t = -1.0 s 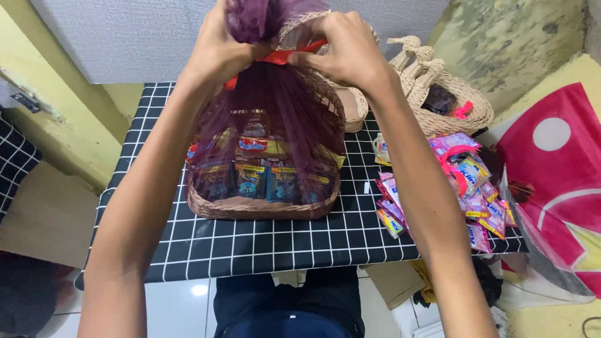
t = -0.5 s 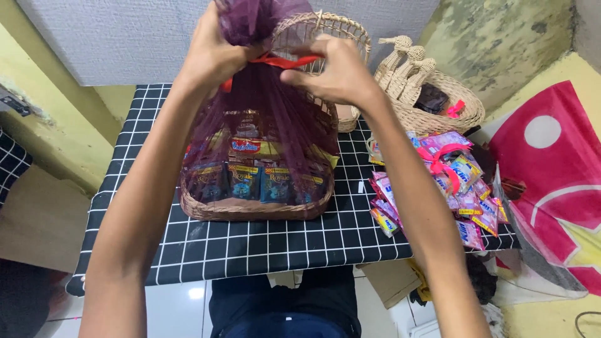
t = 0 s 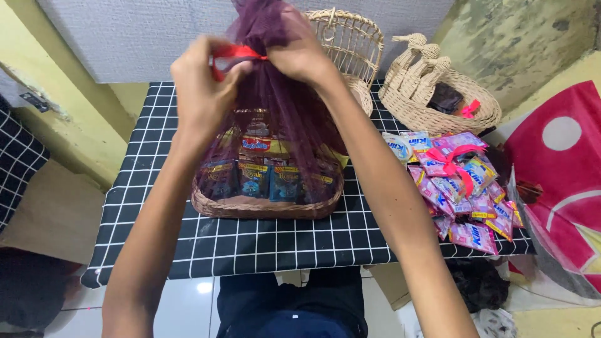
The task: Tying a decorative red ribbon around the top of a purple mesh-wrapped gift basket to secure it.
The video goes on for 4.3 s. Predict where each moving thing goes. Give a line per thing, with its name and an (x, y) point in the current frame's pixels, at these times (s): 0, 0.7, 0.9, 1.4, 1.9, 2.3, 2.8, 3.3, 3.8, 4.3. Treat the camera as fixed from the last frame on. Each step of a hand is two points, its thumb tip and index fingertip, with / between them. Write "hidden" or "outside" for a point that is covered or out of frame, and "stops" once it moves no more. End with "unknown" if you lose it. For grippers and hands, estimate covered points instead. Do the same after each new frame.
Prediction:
red satin ribbon: (246, 53) (254, 65) (261, 63) (254, 55) (244, 53) (220, 99) (280, 52) (273, 57) (273, 62) (273, 65)
left hand: (255, 67)/(228, 47) (244, 80)/(226, 74) (266, 67)/(250, 64) (242, 58)/(229, 75) (234, 49)/(225, 61) (285, 52)/(265, 52) (273, 44)/(254, 49) (259, 47)/(252, 53) (245, 61)/(231, 61) (219, 95)/(221, 100)
right hand: (270, 38)/(256, 38) (275, 40)/(264, 36) (277, 40)/(264, 32) (267, 34)/(271, 26) (275, 30)/(270, 32) (280, 28)/(276, 37) (295, 51)/(299, 46) (309, 52)/(312, 52) (341, 54)/(339, 49) (346, 107)/(344, 101)

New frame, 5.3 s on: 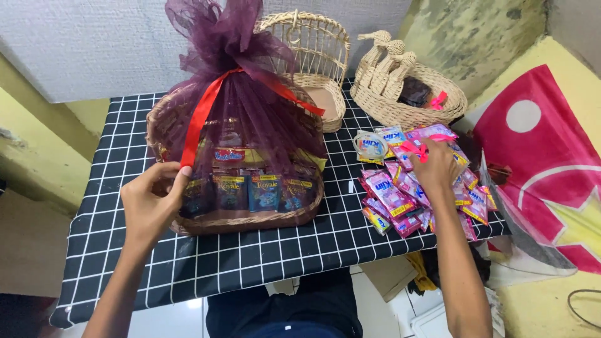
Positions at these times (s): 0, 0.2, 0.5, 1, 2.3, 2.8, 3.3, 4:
red satin ribbon: (233, 72) (230, 72) (229, 71) (229, 71) (224, 82) (224, 101) (225, 117) (222, 117)
pink ribbon bow: (418, 148) (417, 151) (421, 139) (357, 115) (207, 84) (215, 73) (219, 77) (212, 79)
left hand: (187, 169)/(185, 167) (169, 166)/(167, 167) (136, 163)/(117, 150) (192, 147)/(188, 143) (226, 79)/(212, 95) (231, 73)/(212, 84) (236, 69)/(216, 77) (226, 75)/(216, 75)
right hand: (413, 157)/(421, 143) (422, 156)/(422, 150) (434, 146)/(431, 139) (371, 108)/(361, 110) (232, 76)/(249, 65) (235, 67)/(265, 62) (241, 88)/(256, 57) (274, 50)/(274, 19)

